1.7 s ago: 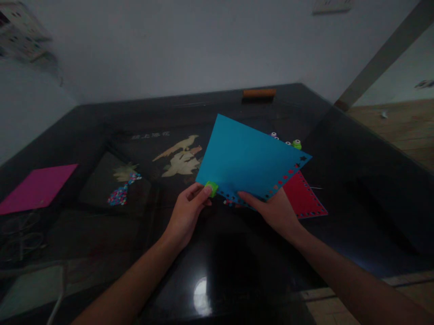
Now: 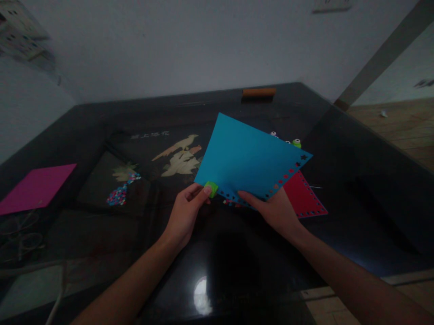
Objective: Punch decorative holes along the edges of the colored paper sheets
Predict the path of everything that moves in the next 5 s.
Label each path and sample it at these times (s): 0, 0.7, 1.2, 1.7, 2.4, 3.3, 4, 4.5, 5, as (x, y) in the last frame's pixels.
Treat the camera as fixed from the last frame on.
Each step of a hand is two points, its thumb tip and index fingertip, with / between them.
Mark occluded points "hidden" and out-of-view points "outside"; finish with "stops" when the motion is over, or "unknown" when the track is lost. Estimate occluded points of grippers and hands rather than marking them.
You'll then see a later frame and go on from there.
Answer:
blue paper sheet: (247, 160) (247, 159) (247, 159) (248, 159) (249, 159) (248, 159) (263, 170) (266, 170) (275, 166)
green craft punch: (211, 190) (211, 190) (211, 190) (211, 190) (211, 190) (211, 190) (223, 199) (228, 203) (223, 203)
left hand: (211, 187)/(211, 194) (213, 187)/(212, 194) (211, 187)/(211, 193) (211, 187)/(212, 192) (212, 188)/(213, 193) (212, 190)/(214, 192) (227, 198)/(228, 199) (234, 207)/(231, 200) (222, 214)/(233, 197)
right hand: (239, 191)/(240, 177) (240, 192)/(240, 182) (240, 191)/(240, 182) (240, 191)/(240, 182) (241, 191)/(243, 177) (240, 192)/(243, 175) (252, 201)/(257, 182) (256, 199)/(263, 179) (261, 195)/(263, 182)

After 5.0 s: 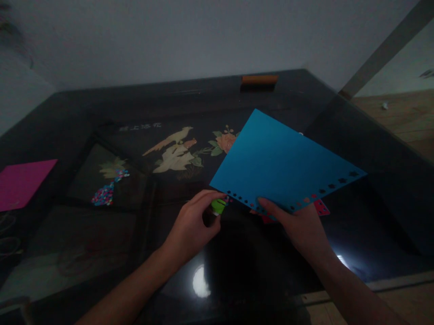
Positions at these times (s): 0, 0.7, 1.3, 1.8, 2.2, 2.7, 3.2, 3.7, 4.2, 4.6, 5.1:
blue paper sheet: (277, 165) (285, 164) (282, 162) (362, 144) (390, 148) (401, 148) (386, 150) (327, 160) (294, 174) (296, 179) (289, 184)
green craft punch: (218, 206) (214, 205) (209, 194) (203, 183) (236, 153) (229, 141) (238, 137) (243, 140) stops
left hand: (217, 217)/(230, 198) (211, 213)/(225, 194) (211, 195)/(217, 187) (213, 190)/(211, 175) (239, 160)/(242, 150) (231, 145)/(231, 139) (239, 143)/(239, 134) (248, 149)/(249, 145) (268, 188)/(264, 192) (271, 193)/(266, 189) (250, 194)/(257, 185)
right hand: (261, 198)/(262, 182) (265, 196)/(265, 185) (273, 190)/(272, 180) (339, 172)/(329, 167) (371, 172)/(357, 173) (385, 174)/(364, 175) (378, 175)/(360, 170) (337, 181)/(323, 176) (327, 185)/(313, 177) (332, 181)/(327, 173) (321, 180)/(318, 173)

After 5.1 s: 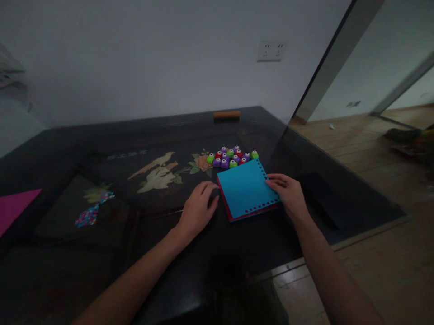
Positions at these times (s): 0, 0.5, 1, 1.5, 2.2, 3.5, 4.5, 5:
blue paper sheet: (248, 188) (246, 191) (246, 193) (245, 194) (245, 193) (243, 194) stops
left hand: (216, 197)/(221, 190) (226, 208)/(227, 194) (227, 209)/(228, 194) (215, 187)/(218, 180) (216, 189)/(225, 183) (239, 229)/(245, 227) (232, 233)/(240, 223) (232, 233)/(240, 222)
right hand: (266, 181)/(266, 177) (263, 184)/(264, 180) (268, 180)/(270, 177) (266, 185)/(265, 179) (264, 187)/(262, 180) (242, 173)/(238, 172) (237, 172)/(235, 172) (225, 175)/(224, 175)

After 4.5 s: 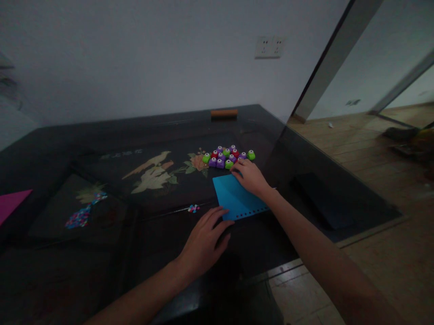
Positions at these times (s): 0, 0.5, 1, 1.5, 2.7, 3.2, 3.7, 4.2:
left hand: (226, 235)/(235, 224) (226, 234)/(235, 223) (226, 236)/(236, 224) (208, 200)/(209, 184) (219, 208)/(219, 189) (85, 249)/(91, 236) (140, 204)/(132, 218) (131, 204)/(120, 218)
right hand: (233, 172)/(231, 172) (220, 176)/(220, 176) (220, 176)/(219, 177) (260, 169)/(258, 164) (264, 179)/(263, 174) (266, 182)/(282, 190) (265, 183)/(277, 190) (264, 180)/(276, 186)

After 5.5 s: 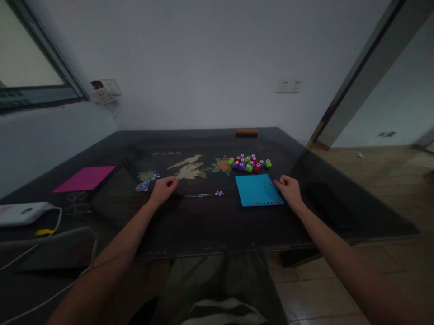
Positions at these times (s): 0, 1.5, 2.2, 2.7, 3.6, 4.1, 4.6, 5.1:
left hand: (178, 181)/(171, 188) (182, 183)/(180, 189) stops

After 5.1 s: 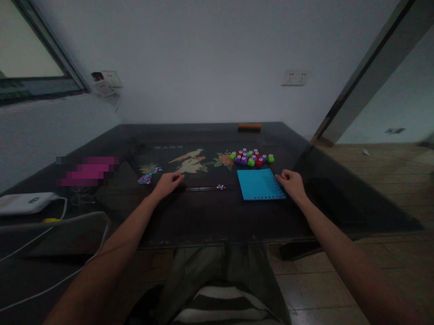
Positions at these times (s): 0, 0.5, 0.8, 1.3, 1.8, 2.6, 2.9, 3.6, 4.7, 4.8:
blue paper sheet: (260, 184) (260, 184) (260, 184) (260, 184) (260, 184) (259, 185) (258, 184) (262, 182) (228, 201) (228, 203)
left hand: (185, 177)/(182, 183) (185, 177)/(182, 184) (185, 177)/(182, 184) (194, 182)/(193, 185) (263, 205)/(265, 193) (261, 210)/(261, 195) unknown
right hand: (277, 176)/(288, 181) (277, 176)/(287, 181) (276, 176)/(288, 181) (277, 175)/(281, 176) (271, 165)/(269, 166) (258, 167)/(262, 167) (257, 166)/(262, 168) (268, 171)/(267, 169) (244, 204)/(246, 194) (244, 206)/(247, 193)

